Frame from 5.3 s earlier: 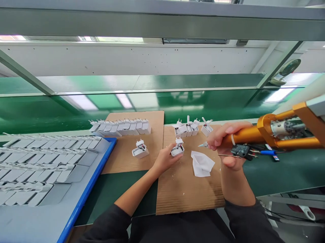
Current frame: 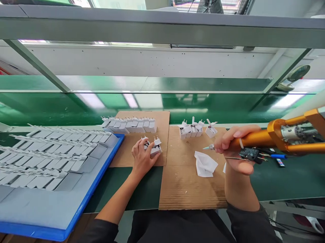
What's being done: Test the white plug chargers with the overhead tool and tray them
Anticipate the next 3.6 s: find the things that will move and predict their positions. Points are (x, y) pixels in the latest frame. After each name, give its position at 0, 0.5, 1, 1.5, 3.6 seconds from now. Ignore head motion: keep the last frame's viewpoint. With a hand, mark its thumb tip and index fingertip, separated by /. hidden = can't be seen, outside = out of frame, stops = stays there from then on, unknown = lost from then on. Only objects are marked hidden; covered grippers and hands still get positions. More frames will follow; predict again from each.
orange overhead dispensing tool: (274, 136) (272, 135) (270, 133) (270, 134) (266, 139)
white plug charger: (183, 132) (184, 132) (182, 149) (181, 149) (201, 150)
left hand: (158, 152)/(155, 144) (187, 138)/(178, 121) (180, 158)/(178, 145) (180, 155)/(180, 144) (192, 156)/(198, 147)
right hand: (246, 174)/(239, 138) (246, 171)/(240, 136) (245, 172)/(239, 136) (245, 172)/(239, 137) (230, 161)/(235, 159)

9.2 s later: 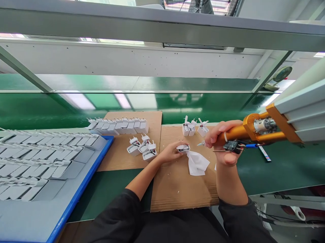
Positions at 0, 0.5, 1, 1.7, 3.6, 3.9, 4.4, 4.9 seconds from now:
orange overhead dispensing tool: (250, 129) (249, 128) (248, 127) (249, 127) (248, 131) (250, 133) (259, 139) (262, 137)
white plug charger: (183, 148) (186, 147) (194, 146) (193, 145) (191, 148) (189, 149) (196, 152) (197, 152)
left hand: (183, 154)/(189, 145) (193, 152)/(179, 133) (197, 153)/(202, 137) (197, 149)/(196, 144) (194, 154)/(194, 149) (195, 155)/(192, 152) (207, 158)/(202, 152) (207, 161)/(205, 148)
right hand: (228, 162)/(224, 131) (228, 163)/(223, 132) (227, 162)/(223, 131) (221, 158)/(223, 133) (212, 156)/(218, 137) (213, 158)/(221, 139) (216, 167)/(224, 141) (216, 165)/(223, 138)

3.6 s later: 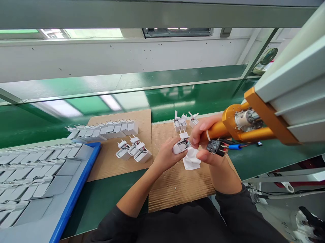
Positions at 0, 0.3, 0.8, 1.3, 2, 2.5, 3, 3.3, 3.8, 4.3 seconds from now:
orange overhead dispensing tool: (231, 123) (234, 125) (243, 131) (247, 127) (246, 128) (246, 128) (247, 132) (246, 134) (242, 124) (246, 120)
white plug charger: (181, 145) (180, 146) (187, 148) (187, 149) (187, 148) (187, 148) (187, 147) (169, 158) (149, 158) (149, 159)
left hand: (187, 149)/(186, 144) (187, 151)/(185, 148) (199, 152)/(195, 146) (199, 156)/(197, 143) (199, 155)/(197, 141) (199, 154)/(197, 143) (197, 152)/(194, 142) (175, 161)/(173, 152) (153, 160)/(147, 150) (179, 151)/(172, 136)
right hand: (195, 156)/(201, 133) (196, 158)/(204, 135) (201, 167)/(208, 136) (202, 163)/(209, 132) (203, 164)/(205, 137) (203, 163)/(205, 137) (205, 171)/(209, 138) (215, 180)/(212, 140) (222, 170)/(212, 131) (239, 161)/(218, 125)

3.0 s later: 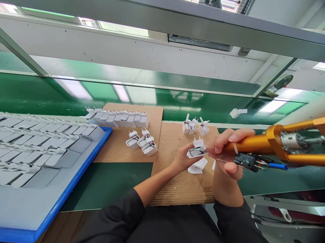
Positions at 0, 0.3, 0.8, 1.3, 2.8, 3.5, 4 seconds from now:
orange overhead dispensing tool: (275, 142) (276, 143) (269, 136) (269, 133) (268, 135) (261, 133) (254, 133)
white plug charger: (197, 150) (177, 157) (157, 153) stops
white plug charger: (186, 127) (186, 127) (186, 127) (186, 127) (190, 146) stops
left hand: (204, 157)/(202, 147) (180, 161)/(179, 152) (159, 156)/(156, 145) (186, 152)/(182, 137) (194, 152)/(190, 143) (195, 148)/(193, 140) (196, 150)/(193, 141)
right hand: (227, 170)/(233, 142) (239, 178)/(236, 145) (243, 172)/(235, 137) (256, 169)/(240, 133) (247, 166)/(238, 134) (219, 154)/(232, 137) (213, 150)/(225, 143)

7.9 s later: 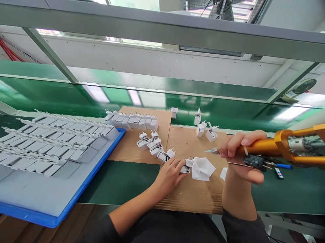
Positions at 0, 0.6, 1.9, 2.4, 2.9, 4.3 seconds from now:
orange overhead dispensing tool: (282, 146) (276, 145) hidden hidden (272, 147) (278, 145)
white plug charger: (174, 113) (169, 105) (197, 130) (200, 131) stops
white plug charger: (198, 119) (198, 119) (198, 119) (182, 109) (198, 125) hidden
left hand: (185, 176)/(189, 164) (183, 115)/(176, 102) (197, 132)/(194, 125) (178, 117)/(174, 104) (181, 128)/(186, 119) unknown
right hand: (260, 183)/(246, 146) (255, 178)/(247, 143) unknown

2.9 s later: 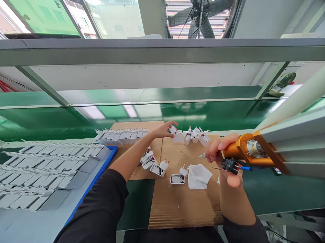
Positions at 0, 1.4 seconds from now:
right hand: (232, 188)/(216, 147) (230, 190)/(222, 152)

